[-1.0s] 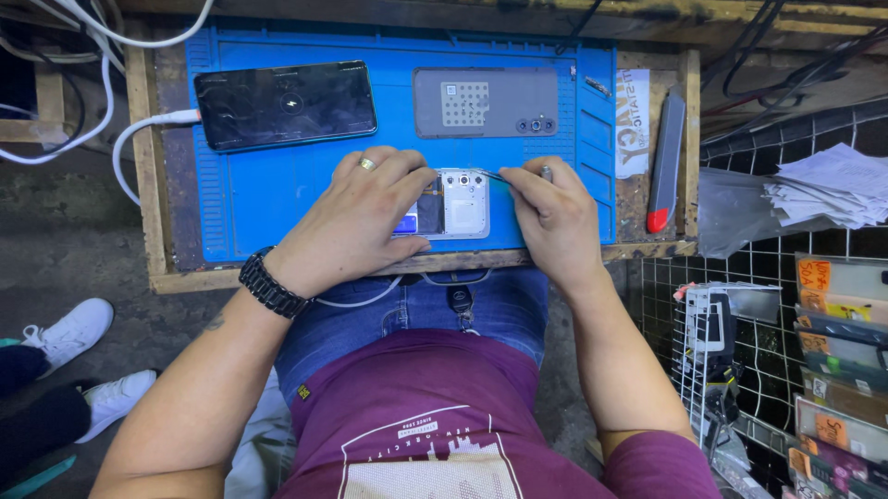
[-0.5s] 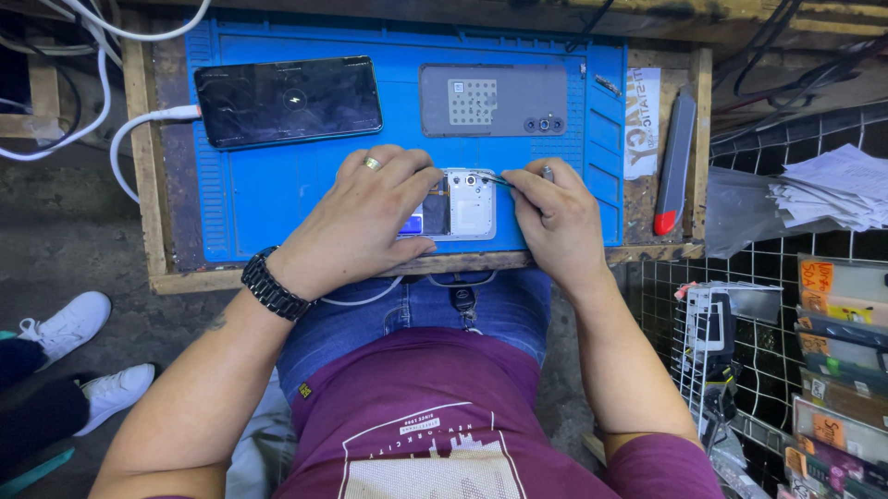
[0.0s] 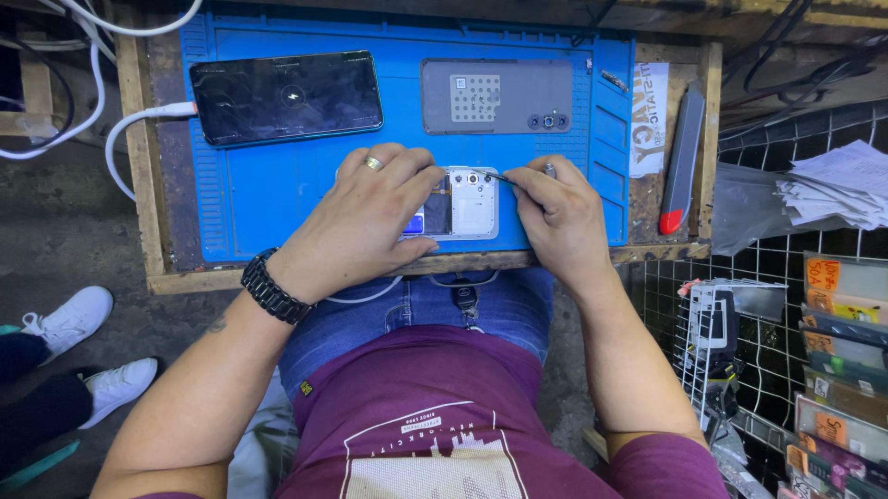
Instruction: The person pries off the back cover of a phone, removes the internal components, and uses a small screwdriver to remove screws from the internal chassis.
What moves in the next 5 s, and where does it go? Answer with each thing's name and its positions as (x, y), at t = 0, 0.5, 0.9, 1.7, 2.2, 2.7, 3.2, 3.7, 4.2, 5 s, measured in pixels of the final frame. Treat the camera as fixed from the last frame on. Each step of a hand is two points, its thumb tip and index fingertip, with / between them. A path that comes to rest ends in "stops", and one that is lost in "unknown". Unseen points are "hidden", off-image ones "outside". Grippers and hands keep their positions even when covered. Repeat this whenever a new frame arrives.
black curved tweezers: (509, 182) (509, 182) (531, 200) (592, 206) (592, 206) (592, 206) (592, 206) (592, 206) hidden hidden
small silver screwdriver: hidden hidden hidden hidden (625, 206) (624, 182) (603, 165) (602, 168) (566, 159) (536, 155)
left hand: (430, 253)/(444, 175) (429, 252)/(443, 175) (476, 204)/(481, 177) (430, 139)/(425, 140) (471, 101)/(462, 112) (480, 139)/(463, 139) (492, 188)/(492, 190) (490, 181)/(494, 195) (501, 182)/(498, 176) (463, 178)/(496, 170)
right hand: (521, 193)/(509, 174) (517, 189)/(506, 172) (522, 202)/(514, 181) (605, 200)/(597, 138) (608, 201)/(627, 146) (589, 189)/(694, 123) (571, 164)/(675, 110) (566, 168)/(668, 115) (533, 170)/(587, 120) (510, 163)/(538, 121)

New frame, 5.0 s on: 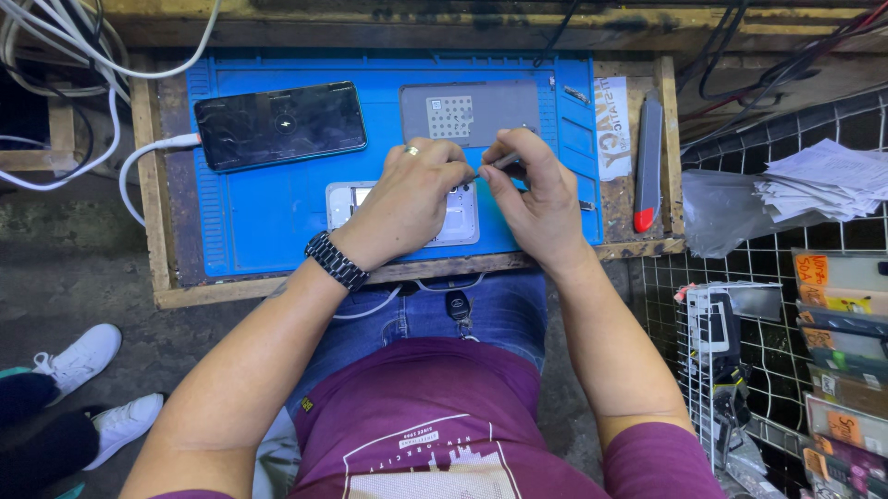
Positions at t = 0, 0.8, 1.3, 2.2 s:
small silver screwdriver: (504, 162) (478, 174) stops
left hand: (442, 190)/(472, 180) (396, 259)/(393, 177) (394, 257)/(386, 173) (393, 255)/(385, 175)
right hand: (482, 172)/(500, 131) (470, 162)/(509, 158) (467, 160)/(503, 156) (469, 185)/(485, 165)

